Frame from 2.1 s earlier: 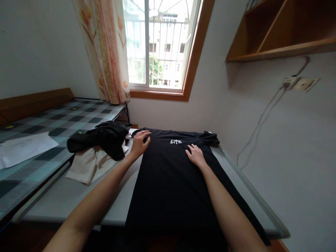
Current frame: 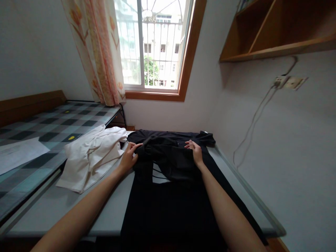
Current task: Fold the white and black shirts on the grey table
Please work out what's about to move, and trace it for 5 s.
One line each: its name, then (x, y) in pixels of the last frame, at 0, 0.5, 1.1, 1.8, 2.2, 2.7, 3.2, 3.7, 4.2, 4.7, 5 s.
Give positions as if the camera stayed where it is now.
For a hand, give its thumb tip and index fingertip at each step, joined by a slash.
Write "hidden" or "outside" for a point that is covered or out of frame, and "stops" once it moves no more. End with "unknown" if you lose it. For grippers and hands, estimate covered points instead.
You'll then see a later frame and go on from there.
black Nike T-shirt: (167, 160) (163, 160) (166, 157) (170, 159) (171, 159) (169, 155) (165, 156) (160, 157) (162, 156) (161, 160) (161, 160)
left hand: (137, 153)/(142, 144) (145, 157)/(152, 147) (146, 154)/(150, 147) (145, 154)/(149, 151) (154, 171)/(156, 162) (139, 148)/(140, 147) (140, 149)/(137, 144) (133, 142)/(138, 139) (134, 144)/(135, 139) (142, 153)/(139, 146) (140, 154)/(135, 148)
right hand: (190, 140)/(184, 144) (166, 163)/(164, 154) (194, 143)/(194, 139) (199, 143)/(198, 141) (191, 143)/(193, 144) (200, 140)/(201, 142) (181, 147)/(184, 142) (180, 145)/(178, 148) (197, 139)/(194, 139) (181, 147)/(185, 139) (186, 146)/(184, 142)

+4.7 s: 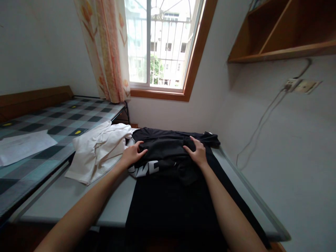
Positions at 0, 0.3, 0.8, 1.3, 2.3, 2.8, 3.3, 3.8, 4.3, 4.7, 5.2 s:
left hand: (147, 150)/(144, 144) (145, 152)/(140, 145) (142, 149)/(140, 143) (141, 141)/(142, 137) (129, 137)/(127, 133) (134, 140)/(132, 134) (147, 153)/(150, 140) (152, 156)/(155, 149) (151, 151)/(151, 154) (155, 160)/(150, 158) (136, 140)/(136, 136)
right hand: (186, 146)/(190, 139) (190, 146)/(189, 142) (184, 148)/(185, 140) (198, 141)/(196, 141) (204, 143)/(205, 141) (187, 145)/(184, 145) (195, 147)/(194, 144) (201, 149)/(201, 150) (198, 146)/(200, 142) (197, 147)/(197, 141) (196, 146)/(194, 136)

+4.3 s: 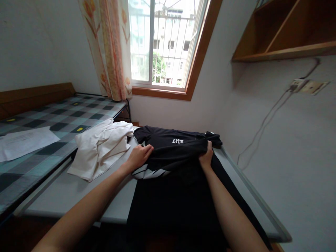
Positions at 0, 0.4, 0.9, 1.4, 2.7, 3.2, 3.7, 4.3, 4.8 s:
black Nike T-shirt: (170, 161) (170, 163) (166, 154) (167, 161) (187, 121) (204, 171) (183, 185) (181, 185) (182, 168)
left hand: (153, 150)/(153, 152) (156, 158)/(152, 156) (138, 138)/(138, 134) (147, 155)/(147, 153) (151, 92)/(155, 85) (160, 80)/(162, 87) (152, 138)/(154, 137) (150, 121)/(150, 121) (157, 104)/(157, 103)
right hand: (201, 146)/(202, 141) (199, 146)/(199, 140) (198, 145)/(196, 135) (192, 150)/(192, 144) (242, 90)/(249, 89) unknown

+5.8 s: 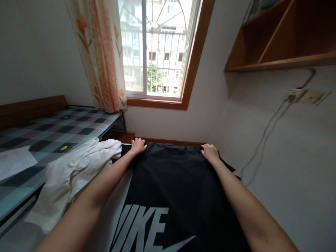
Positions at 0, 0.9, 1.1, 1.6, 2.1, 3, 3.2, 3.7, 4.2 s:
black Nike T-shirt: (176, 200) (169, 187) (170, 191) (176, 194) (178, 195) (183, 209) (182, 212) (182, 213) (178, 208)
left hand: (148, 145)/(145, 143) (150, 136)/(148, 133) (147, 139)/(145, 139) (132, 148)/(129, 145) (137, 154)/(136, 150) (135, 182)/(132, 180) (132, 181)/(130, 180) (131, 185)/(131, 180) (157, 190)/(159, 178)
right hand: (202, 150)/(201, 147) (187, 139)/(189, 133) (184, 147)/(185, 141) (218, 156)/(224, 157) (219, 156)/(222, 151) (227, 197)/(229, 201) (234, 196)/(233, 198) (238, 209)/(239, 205) (190, 178)/(190, 174)

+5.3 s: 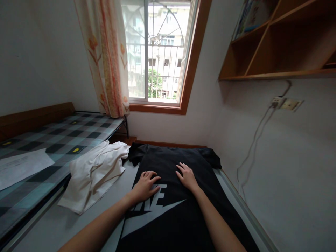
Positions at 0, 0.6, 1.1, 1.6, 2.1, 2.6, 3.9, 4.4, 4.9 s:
left hand: (159, 188)/(161, 178) (159, 188)/(161, 178) (159, 187)/(161, 178) (159, 188)/(162, 179) (160, 187)/(162, 179) (160, 187)/(162, 178) (121, 157)/(108, 147) (117, 159)/(109, 154) (106, 151)/(98, 151)

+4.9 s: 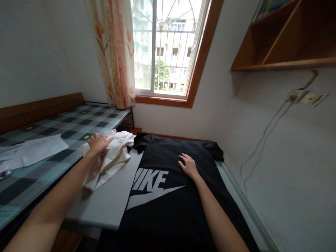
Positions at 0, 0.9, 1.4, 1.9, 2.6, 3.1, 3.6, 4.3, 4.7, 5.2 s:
white shirt: (108, 157) (138, 114) (164, 169) (164, 166) (162, 161) (168, 151) (167, 159) (167, 160) (169, 162) (172, 158)
left hand: (113, 138)/(106, 138) (106, 71)/(116, 75) (167, 151)/(164, 150) (169, 141)/(169, 138) (156, 135)/(159, 131) (145, 120)/(145, 120) (151, 132)/(153, 130) (152, 131)/(153, 131) (153, 144)/(154, 142) (139, 131)/(139, 119)
right hand: (179, 161)/(179, 156) (182, 156)/(181, 153) (193, 151)/(188, 149) (176, 145)/(174, 139) (177, 142)/(176, 133) (209, 134)/(211, 132) (183, 148)/(181, 145) (181, 148)/(180, 142) (175, 149)/(175, 147) (222, 142)/(229, 139)

